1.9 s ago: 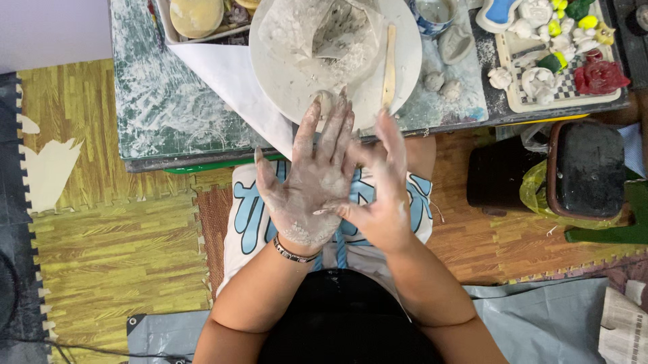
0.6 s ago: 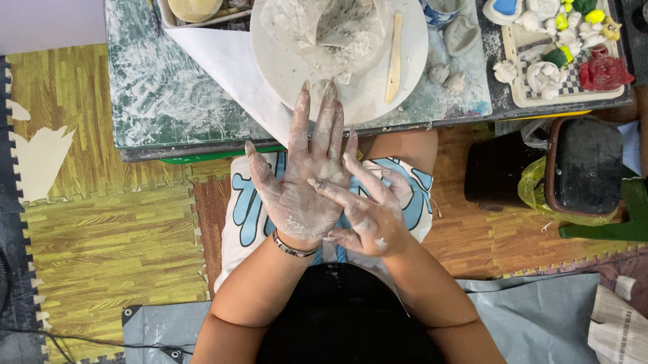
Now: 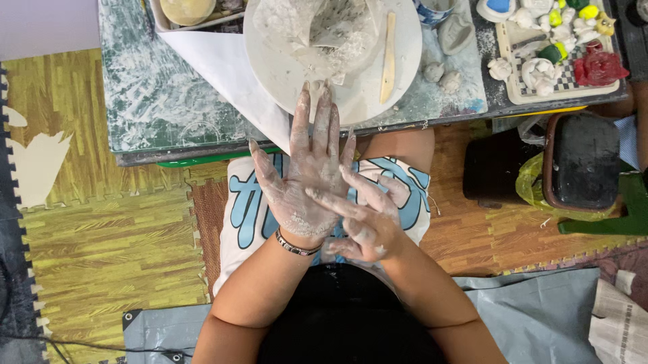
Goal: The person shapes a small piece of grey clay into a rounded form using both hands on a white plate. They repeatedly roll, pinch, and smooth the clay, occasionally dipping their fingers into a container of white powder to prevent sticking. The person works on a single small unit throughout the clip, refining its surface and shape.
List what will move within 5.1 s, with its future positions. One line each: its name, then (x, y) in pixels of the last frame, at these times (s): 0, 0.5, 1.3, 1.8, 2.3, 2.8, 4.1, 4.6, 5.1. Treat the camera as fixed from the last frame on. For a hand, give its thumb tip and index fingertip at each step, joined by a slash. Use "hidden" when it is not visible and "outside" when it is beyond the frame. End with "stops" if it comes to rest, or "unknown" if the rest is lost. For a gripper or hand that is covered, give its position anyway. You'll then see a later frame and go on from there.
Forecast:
left hand: (246, 149)/(305, 91) (248, 151)/(310, 93) (250, 146)/(305, 92) (245, 149)/(301, 92) (250, 149)/(304, 94) (245, 148)/(295, 90) (246, 146)/(307, 94) (248, 164)/(315, 103) (254, 164)/(317, 108)
right hand: (330, 253)/(350, 212) (337, 250)/(355, 205) (340, 251)/(352, 214) (337, 252)/(350, 221) (338, 257)/(345, 226) (334, 257)/(356, 223) (347, 216)/(380, 176) (337, 214)/(379, 122) (334, 210)/(369, 129)

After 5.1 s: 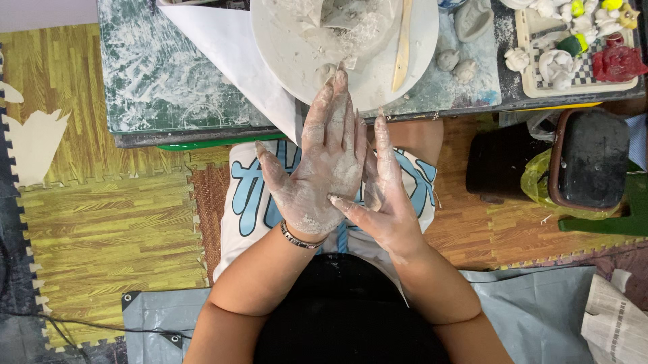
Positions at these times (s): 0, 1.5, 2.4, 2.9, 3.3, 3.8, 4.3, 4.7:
tiny grey clay ball: (330, 197) (379, 177) (355, 138) (380, 79) (378, 68) (376, 77) (381, 64) (369, 76)
left hand: (257, 153)/(325, 94) (370, 187)/(375, 175) (345, 147)/(353, 150) (333, 142)/(339, 146) (332, 144)/(341, 142) (337, 147)/(341, 148) (335, 147)/(346, 151) (327, 144)/(342, 161)
right hand: (339, 203)/(378, 118) (381, 185)/(397, 148) (365, 167)/(368, 144) (386, 93)/(391, 80) (387, 84)/(387, 68) (381, 86)/(391, 82) (385, 89)/(385, 71) (372, 85)/(389, 84)

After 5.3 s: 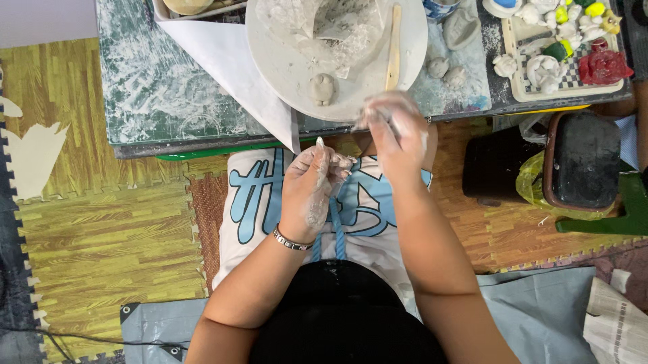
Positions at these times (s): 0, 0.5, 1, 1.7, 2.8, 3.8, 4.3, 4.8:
tiny grey clay ball: hidden hidden hidden (365, 172) hidden (317, 198) (316, 194) (319, 198)
left hand: (319, 149)/(336, 159) (305, 143)/(339, 154) (303, 146)/(340, 154) (307, 162)/(361, 169) (271, 142)/(329, 112) (243, 151)/(304, 99) (246, 153)/(306, 100) (250, 154)/(308, 103)
right hand: (364, 113)/(368, 113) (364, 89)/(367, 92) (361, 128)/(368, 99) (354, 178)/(360, 154) (329, 213)/(327, 182) (336, 259)/(325, 225) (332, 260)/(327, 223) (340, 256)/(341, 212)

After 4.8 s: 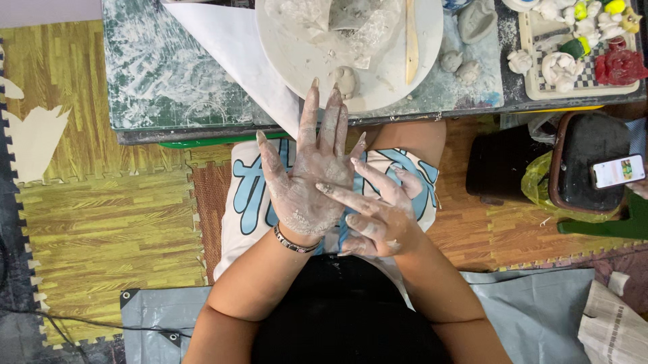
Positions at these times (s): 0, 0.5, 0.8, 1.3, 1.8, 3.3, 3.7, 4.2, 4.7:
tiny grey clay ball: (324, 189) (331, 172) (330, 169) (321, 181) (321, 192) (352, 167) (383, 115) (343, 84) (339, 81)
left hand: (253, 140)/(316, 87) (258, 140)/(322, 92) (261, 140)/(327, 94) (263, 140)/(330, 94) (262, 141)/(329, 95) (273, 137)/(340, 100) (306, 128)/(306, 110) (342, 131)/(321, 91) (347, 134)/(328, 100)
right hand: (344, 249)/(347, 204) (346, 242)/(364, 192) (342, 240)/(367, 192) (341, 247)/(361, 204) (341, 248)/(360, 207) (412, 204)/(425, 134) (439, 144)/(441, 100) (351, 140)/(372, 80) (349, 133)/(380, 77)

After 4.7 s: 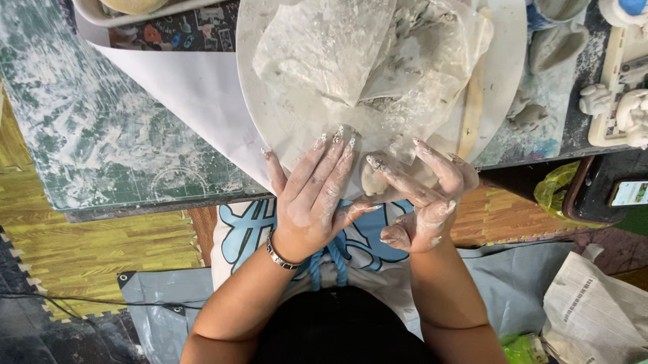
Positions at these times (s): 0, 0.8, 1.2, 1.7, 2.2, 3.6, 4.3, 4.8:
left hand: (371, 202)/(346, 151) (366, 205)/(347, 157) (371, 208)/(354, 160) (370, 209)/(355, 161) (371, 213)/(356, 163) (369, 214)/(351, 166) (371, 208)/(355, 162) (374, 212)/(364, 165)
right hand: (381, 235)/(447, 200) (382, 243)/(426, 197) (393, 237)/(449, 211) (391, 234)/(449, 204) (391, 234)/(446, 201) (389, 236)/(449, 209) (383, 234)/(427, 195) (382, 231)/(397, 174)

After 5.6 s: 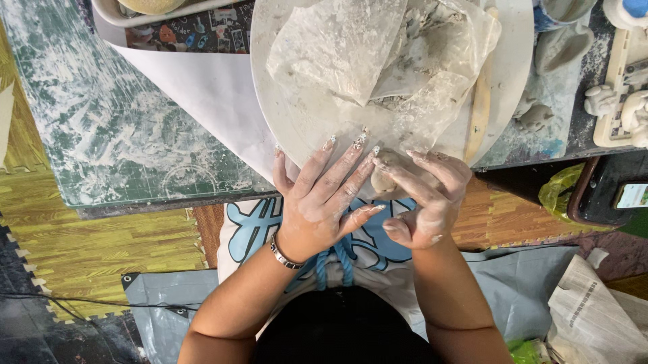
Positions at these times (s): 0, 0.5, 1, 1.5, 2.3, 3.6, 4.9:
small pinch of grey clay: hidden hidden hidden hidden hidden (422, 94) (393, 76)
left hand: (379, 207)/(368, 158) (378, 209)/(365, 157) (375, 209)/(361, 159) (373, 209)/(355, 157) (371, 208)/(353, 149) (416, 100)/(414, 104) (395, 96)/(388, 113)
right hand: (387, 225)/(422, 170) (382, 227)/(412, 176) (412, 205)/(504, 177) (430, 133)/(445, 113) (410, 95)/(416, 81) (418, 107)/(429, 87) (442, 77)/(460, 54)

